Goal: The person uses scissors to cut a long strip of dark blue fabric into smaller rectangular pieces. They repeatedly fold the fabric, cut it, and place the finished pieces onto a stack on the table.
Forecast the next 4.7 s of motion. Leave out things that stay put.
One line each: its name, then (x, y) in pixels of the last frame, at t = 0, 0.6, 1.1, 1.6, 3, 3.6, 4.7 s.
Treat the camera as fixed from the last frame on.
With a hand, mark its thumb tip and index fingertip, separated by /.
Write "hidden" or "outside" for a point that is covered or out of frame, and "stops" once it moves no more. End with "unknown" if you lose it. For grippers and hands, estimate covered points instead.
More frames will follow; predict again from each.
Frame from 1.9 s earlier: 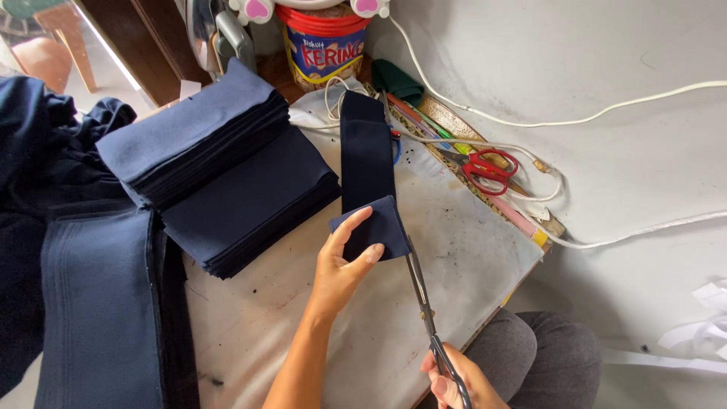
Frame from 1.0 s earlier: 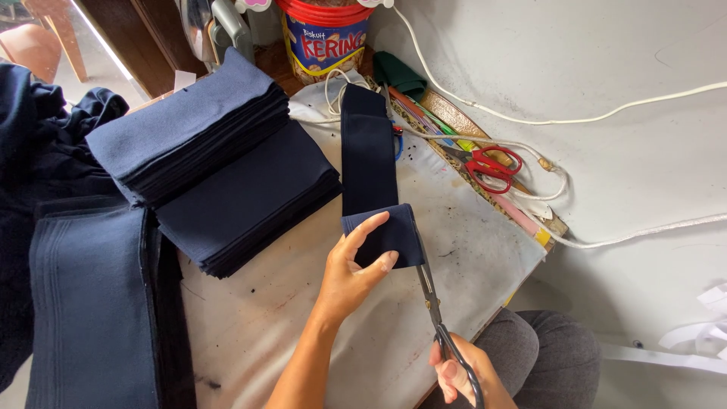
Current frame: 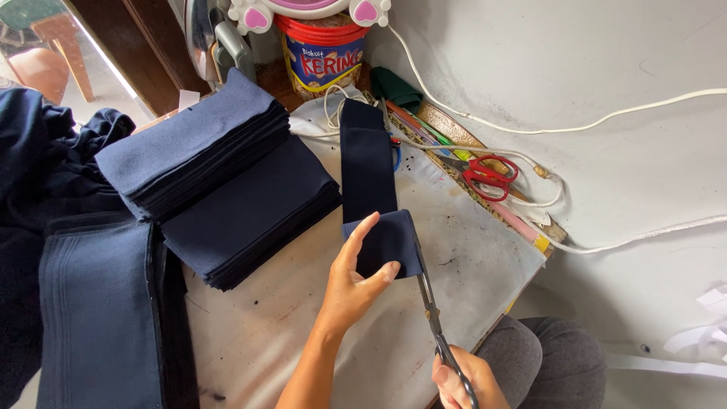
large black tailor scissors: (433, 317) (437, 312) (439, 315) (444, 317) (440, 316) (444, 309) (447, 323)
dark blue fabric strip: (370, 193) (371, 195) (379, 206) (384, 209) (389, 215) (399, 223) (409, 243)
left hand: (393, 266)/(380, 217) (402, 270)/(386, 218) (407, 277)/(395, 225) (405, 283)/(400, 225) (403, 267)/(396, 230) (412, 287)/(402, 224) (411, 293)/(405, 226)
right hand: (431, 363)/(446, 387) (434, 351)/(442, 378) (448, 358)/(436, 372) (440, 350)/(448, 376) (437, 358)/(443, 385) (442, 337)/(441, 372) (440, 336)/(443, 372)

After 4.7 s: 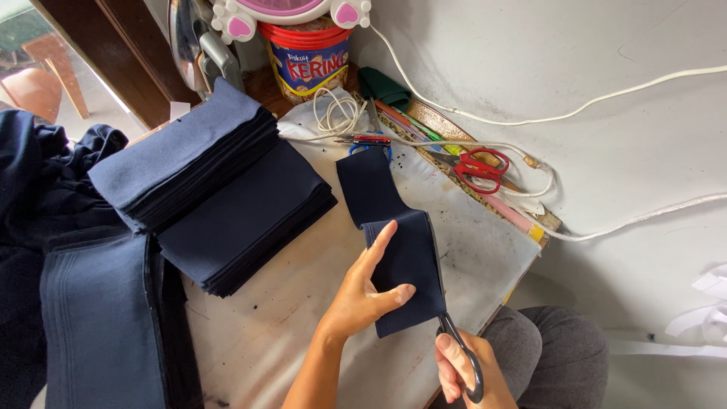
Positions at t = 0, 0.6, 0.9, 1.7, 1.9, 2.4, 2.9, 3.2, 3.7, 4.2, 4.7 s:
dark blue fabric strip: (401, 240) (401, 250) (404, 253) (402, 265) (403, 266) (405, 262) (406, 273) stops
left hand: (405, 289)/(396, 224) (402, 289)/(396, 226) (402, 294)/(396, 226) (399, 290)/(389, 223) (400, 288)/(389, 221) (404, 273)/(389, 224) (395, 285)/(388, 221) stops
right hand: (438, 331)/(443, 366) (445, 331)/(430, 355) (445, 331)/(439, 361) (445, 329)/(441, 362) (445, 331)/(443, 360) (430, 336)/(446, 364) stops

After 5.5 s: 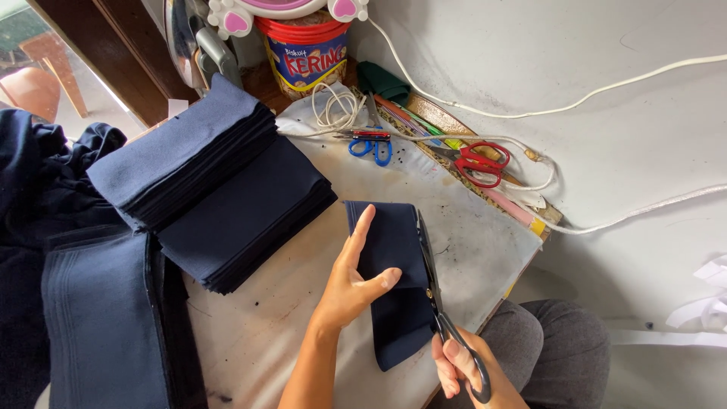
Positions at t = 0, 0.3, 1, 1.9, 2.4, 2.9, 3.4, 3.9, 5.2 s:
large black tailor scissors: (435, 300) (436, 299) (436, 300) (440, 302) (443, 305) (442, 306) (450, 298) (447, 291) (467, 206)
dark blue fabric strip: (403, 273) (405, 269) (403, 278) (409, 282) (412, 275) (410, 273) (414, 279) (410, 278) (389, 276)
left hand: (394, 270)/(373, 210) (396, 275)/(379, 212) (392, 261)/(380, 215) (400, 265)/(384, 216) (401, 283)/(394, 218) (399, 285)/(393, 216) (406, 295)/(406, 225) (400, 287)/(396, 222) (358, 242)/(356, 210)
right hand: (446, 341)/(439, 362) (442, 336)/(440, 363) (430, 338)/(441, 364) (432, 339)/(444, 366) (448, 335)/(439, 357) (433, 331)/(441, 361) (451, 320)/(438, 345) (439, 320)/(450, 355) (456, 370)/(463, 322)

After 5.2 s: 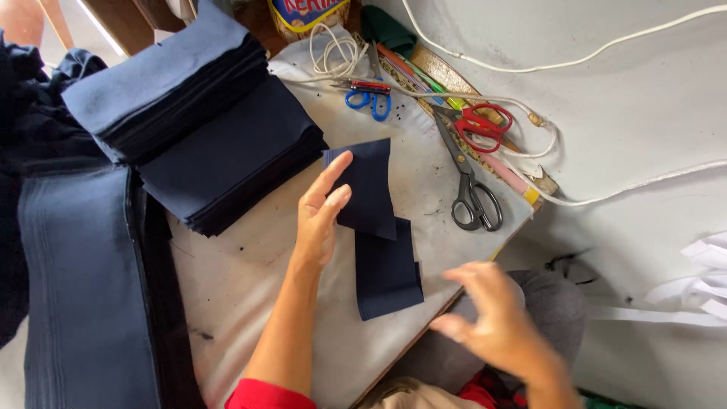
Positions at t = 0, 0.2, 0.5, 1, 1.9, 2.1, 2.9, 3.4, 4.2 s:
left hand: (347, 190)/(348, 158) (347, 185)/(359, 163) (370, 195)/(377, 181) (362, 188)/(376, 171) (353, 191)/(376, 179) (353, 196)/(377, 182) (358, 205)/(372, 201) (354, 200)/(358, 196) (395, 220)/(393, 177)
right hand: (436, 323)/(447, 278) (401, 294)/(405, 300) (422, 226)/(419, 200) (426, 289)/(405, 297) (383, 192)/(387, 194) (383, 194)/(387, 195) (411, 200)/(411, 190) (373, 235)/(370, 229) (417, 241)/(453, 252)

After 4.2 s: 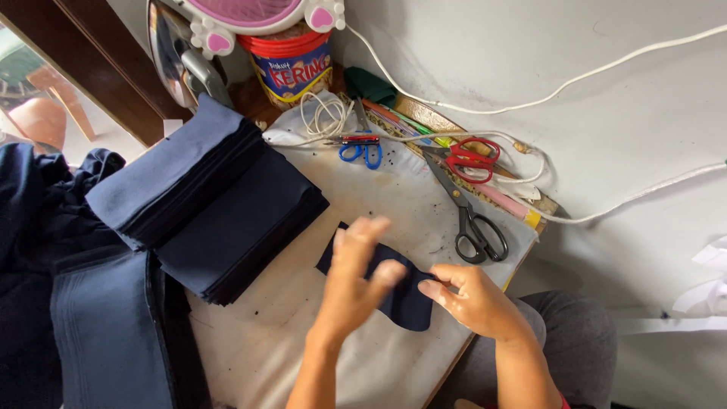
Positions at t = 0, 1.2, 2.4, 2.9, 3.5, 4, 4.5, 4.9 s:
large black tailor scissors: (461, 202) (427, 280) (424, 296) (436, 278) (425, 221) stops
dark blue fabric strip: (392, 284) (362, 286) (360, 293) (362, 293) (356, 277) (235, 221) stops
left hand: (397, 269)/(388, 228) (381, 257)/(380, 256) (379, 271)/(383, 272) (383, 265)/(384, 268) (358, 282)/(347, 246) (181, 265)/(140, 264) (187, 258)/(162, 250) (249, 233)/(221, 224)
right hand: (423, 285)/(459, 292) (445, 323)/(449, 332) (424, 365)/(452, 331) (433, 321)/(454, 316) (370, 250)/(366, 254) (289, 151)/(287, 151) (284, 165)/(288, 140) (159, 289)/(157, 286)

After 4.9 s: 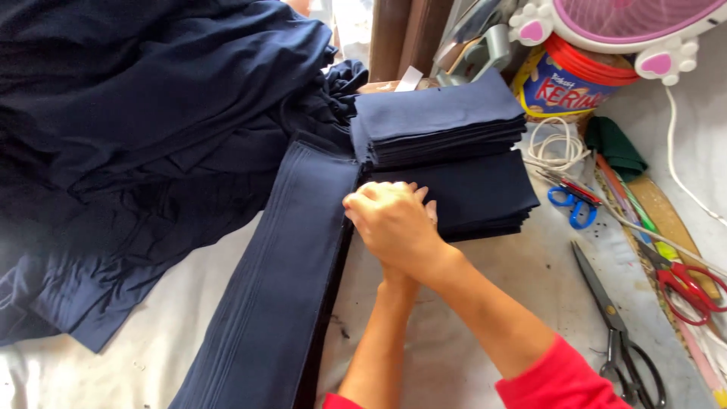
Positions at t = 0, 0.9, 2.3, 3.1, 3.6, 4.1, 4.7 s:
large black tailor scissors: (613, 322) (613, 322) (613, 322) (602, 344) outside (548, 408) (574, 400)
dark blue fabric strip: (278, 278) (269, 303) (600, 284) (607, 265) (614, 260) (616, 270) (619, 272)
left hand: (429, 207)/(414, 184) (437, 204)/(427, 185) (529, 332)/(537, 319) (559, 335)/(549, 274) (561, 291)/(548, 247) (586, 329)/(588, 273) (581, 337)/(600, 277)
right hand: (366, 208)/(367, 205) (331, 162)/(324, 153) outside/(726, 131) (601, 396)/(619, 373) outside outside outside

